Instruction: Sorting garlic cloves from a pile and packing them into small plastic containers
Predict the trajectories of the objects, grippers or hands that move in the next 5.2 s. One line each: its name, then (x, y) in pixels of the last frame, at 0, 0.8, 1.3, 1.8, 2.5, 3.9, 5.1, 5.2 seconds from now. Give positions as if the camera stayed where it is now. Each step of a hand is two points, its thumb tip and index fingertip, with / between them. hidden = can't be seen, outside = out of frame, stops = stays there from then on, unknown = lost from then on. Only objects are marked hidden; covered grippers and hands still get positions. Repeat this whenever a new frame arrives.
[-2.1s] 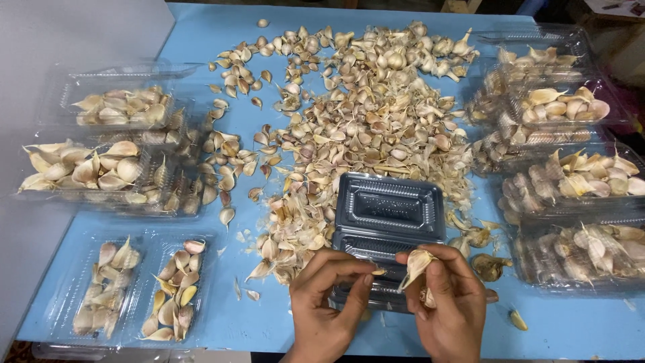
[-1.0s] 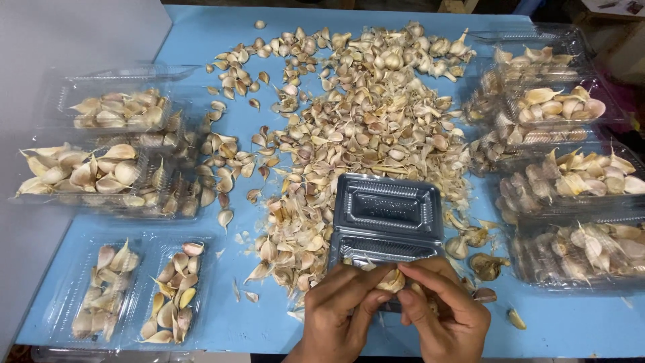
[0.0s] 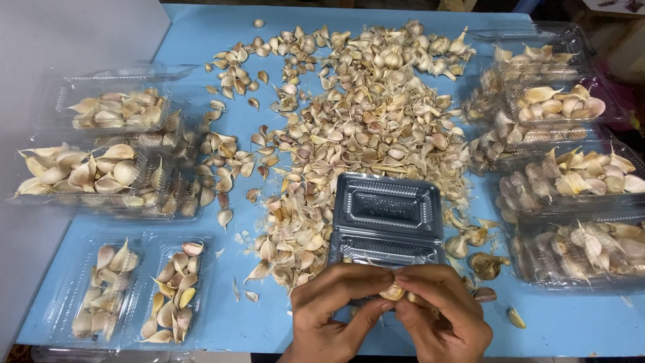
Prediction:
tan garlic clove: (392, 291) (371, 268) hidden hidden hidden hidden hidden hidden
pale garlic clove: hidden hidden (401, 270) (392, 284) (347, 256) (396, 287) (398, 297) (398, 301)
dry garlic stem: hidden hidden (426, 264) (422, 283) (465, 319) hidden hidden hidden
left hand: (390, 297)/(391, 282) (371, 274)/(373, 266) (390, 284)/(384, 263) (402, 295)/(398, 273) (353, 261)/(361, 244) (391, 285)/(391, 272) (384, 291)/(387, 292) (383, 290)/(381, 293)
right hand: (401, 296)/(398, 276) (417, 279)/(416, 253) (417, 271)/(392, 249) (414, 288)/(406, 273) (480, 319)/(466, 304) (401, 297)/(408, 282) (402, 307)/(404, 290) (403, 308)/(399, 287)

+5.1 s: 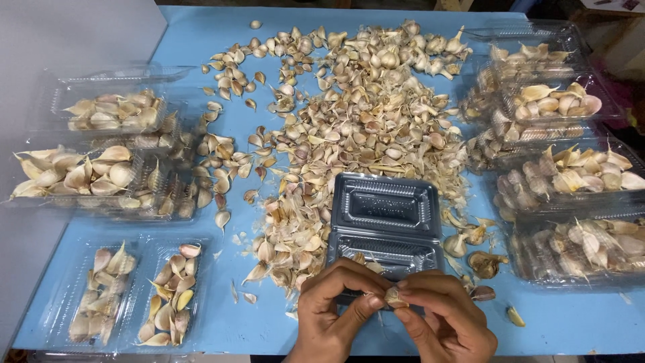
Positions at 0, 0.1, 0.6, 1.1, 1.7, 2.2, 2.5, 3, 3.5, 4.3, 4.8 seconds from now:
pale garlic clove: (395, 297) (395, 301) (379, 279) (378, 275) stops
handful of garlic cloves: hidden hidden hidden hidden hidden hidden hidden (264, 143) (266, 139) (285, 244) (296, 288)
left hand: (381, 291)/(384, 292) (380, 290)/(378, 293) (351, 279)/(354, 274) (352, 286)/(354, 280) (352, 286)/(355, 279) (346, 278)/(352, 275) (346, 276)/(354, 276) (347, 277)/(354, 277) (346, 283)/(352, 280) (243, 254)/(265, 218) (275, 251)/(296, 223)
right hand: (399, 307)/(401, 290) (400, 308)/(397, 287) (384, 285)/(380, 267) (377, 284)/(362, 274) (336, 139)/(329, 122) (254, 141)/(287, 101) (254, 149)/(258, 123) (261, 158)/(258, 135) (271, 151)/(262, 137) (269, 256)/(262, 236) (270, 272)/(268, 251)

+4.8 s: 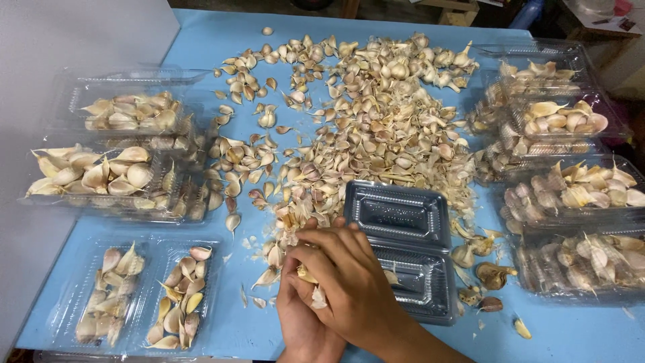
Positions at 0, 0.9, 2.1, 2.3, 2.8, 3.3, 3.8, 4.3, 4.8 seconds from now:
handful of garlic cloves: (314, 289) (320, 273) (319, 272) (318, 272) (320, 270) (321, 273) (326, 271) (334, 265) (322, 264)
cream garlic clove: hidden (464, 266) (485, 264) (459, 268) (445, 274) (412, 269) (395, 264) (379, 260) (363, 256)
left hand: (292, 252)/(313, 226) (292, 251)/(313, 242) (292, 250)/(314, 243) (293, 250)/(313, 244) (295, 247)/(315, 243) (296, 246)/(317, 241) (298, 244)/(321, 239) (306, 239)/(331, 236) (293, 239)/(315, 233)
right hand: (293, 273)/(291, 252) (436, 257)/(434, 255) (481, 273)/(491, 258) (459, 278)/(463, 256) (443, 282)/(446, 264) (412, 276)/(419, 255) (374, 264)/(366, 245) (358, 286)/(355, 260) (379, 275)/(373, 262)

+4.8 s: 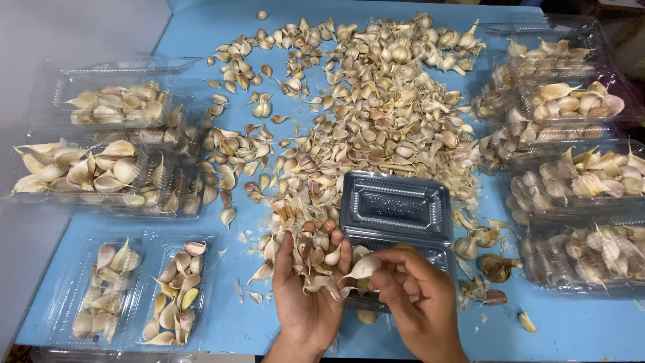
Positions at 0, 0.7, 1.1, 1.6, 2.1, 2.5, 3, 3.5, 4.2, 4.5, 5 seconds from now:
handful of garlic cloves: (317, 262) (293, 263) (293, 271) (286, 266) (296, 265) (330, 279) (336, 287) (341, 290) (340, 287) (349, 288) (330, 282)
white pointed garlic clove: (364, 267) (405, 260) (427, 265) (411, 251) (382, 261) (383, 260) (386, 260) stops
pale garlic clove: hidden hidden hidden hidden (307, 247) (342, 262) (361, 272) (377, 290) (377, 281) (386, 287) (389, 280)
left hand: (288, 237)/(310, 231) (271, 237)/(289, 239) (277, 244)/(289, 248) (297, 247)/(297, 244) (315, 247)/(318, 228) (355, 271)/(361, 257) (364, 282)/(373, 265) (373, 287)/(375, 288) (376, 281)/(386, 273) (384, 287)/(389, 278) (364, 277)/(364, 280)
right hand: (375, 275)/(369, 260) (425, 266)/(408, 252) (447, 268)/(418, 243) (419, 267)/(414, 245) (392, 269)/(383, 252) (386, 277)/(380, 252) (369, 279)/(362, 268) (384, 290)/(379, 280) (484, 253)/(471, 237) (401, 299)/(399, 273) (404, 280)/(403, 274)

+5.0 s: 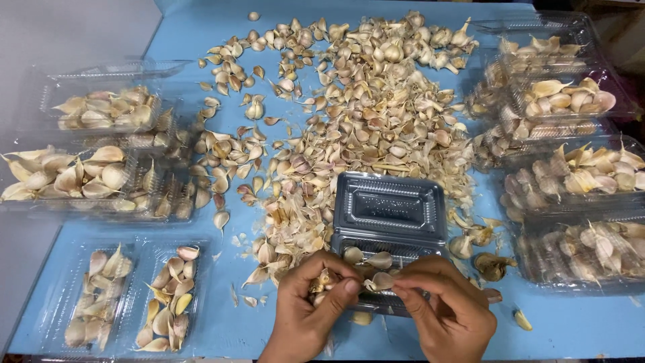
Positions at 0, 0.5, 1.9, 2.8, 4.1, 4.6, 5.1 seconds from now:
handful of garlic cloves: (322, 285) (323, 288) (279, 265) (272, 280) (251, 269) (265, 274) (281, 271)
pale garlic clove: (382, 281) (382, 277) (400, 262) (388, 275) hidden hidden hidden
small garlic clove: hidden hidden hidden hidden hidden (306, 272) (387, 262)
brownish garlic clove: hidden hidden hidden hidden (245, 248) (263, 250) (280, 247)
left hand: (357, 279)/(357, 282) (358, 281)/(360, 268) (297, 251)/(300, 250) (257, 240)/(276, 260) (211, 252)/(235, 237) (232, 254)/(254, 238) (266, 250)/(275, 235)
right hand: (397, 282)/(397, 276) (397, 277)/(398, 274) (415, 270)/(417, 264) (404, 277)/(398, 260) (316, 262)/(305, 240) (304, 280)/(301, 265) (392, 274)/(390, 260)

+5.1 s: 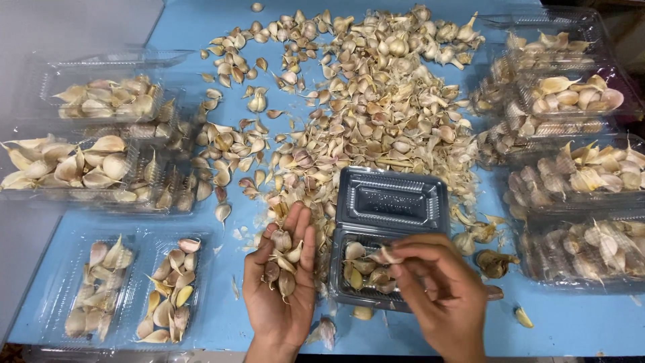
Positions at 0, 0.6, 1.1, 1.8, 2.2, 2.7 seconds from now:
handful of garlic cloves: (282, 264) (315, 271) (334, 283) (345, 294) (345, 296) (337, 292)
small garlic clove: (389, 256) (396, 271) hidden hidden hidden hidden
brownish garlic clove: (281, 240) (320, 247) (346, 263) (370, 264) (373, 269) (421, 254)
left hand: (267, 242)/(276, 227) (305, 240)/(318, 233) (333, 251)/(360, 251) (366, 278)/(370, 243) (368, 282)/(367, 267) (353, 268)/(368, 252)
right hand: (395, 268)/(392, 254) (407, 270)/(403, 263) (366, 280)/(356, 257) (379, 271)/(378, 253) (383, 276)/(376, 261) (418, 262)/(421, 246)

